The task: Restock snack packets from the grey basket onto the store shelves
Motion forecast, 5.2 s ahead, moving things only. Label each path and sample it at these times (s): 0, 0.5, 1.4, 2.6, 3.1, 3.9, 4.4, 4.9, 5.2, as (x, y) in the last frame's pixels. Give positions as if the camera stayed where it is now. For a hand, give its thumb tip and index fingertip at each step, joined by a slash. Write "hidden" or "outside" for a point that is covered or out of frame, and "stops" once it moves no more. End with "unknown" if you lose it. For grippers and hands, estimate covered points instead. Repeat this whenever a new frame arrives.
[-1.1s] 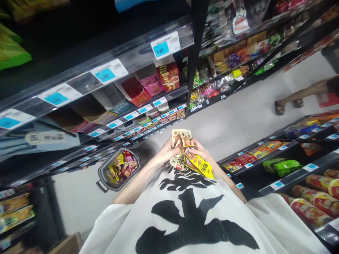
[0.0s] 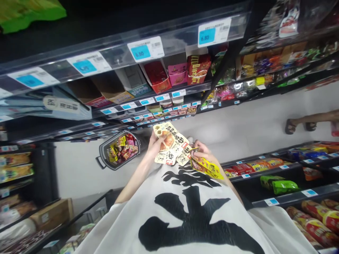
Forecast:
bunch of cream snack packets: (170, 143) (174, 139) (170, 144) hidden (143, 151) (143, 156) (153, 153) (156, 157) (145, 152)
bunch of yellow snack packets: (206, 165) (205, 166) (202, 167) (196, 174) (178, 170) (158, 169) (165, 166) (169, 164) (171, 153)

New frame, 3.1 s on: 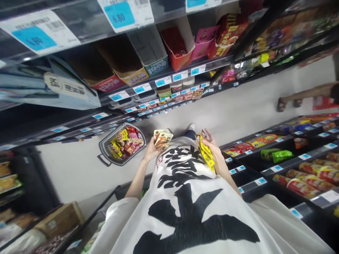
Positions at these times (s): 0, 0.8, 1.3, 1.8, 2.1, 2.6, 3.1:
bunch of cream snack packets: (163, 138) (172, 141) (180, 138) (188, 140) (171, 137) (159, 144) (148, 165)
bunch of yellow snack packets: (206, 151) (191, 151) (198, 148) (205, 144) (201, 134) (166, 148) (157, 167)
left hand: (165, 147)/(159, 138) (173, 152)/(174, 142) (178, 150)/(180, 134) (185, 154)/(187, 133) (175, 145)/(169, 135) (159, 154)/(159, 145) (146, 176)/(149, 167)
right hand: (201, 140)/(205, 129) (187, 151)/(192, 132) (195, 148)/(204, 125) (200, 150)/(196, 140) (198, 141)/(194, 137) (171, 151)/(165, 150) (160, 171)/(158, 171)

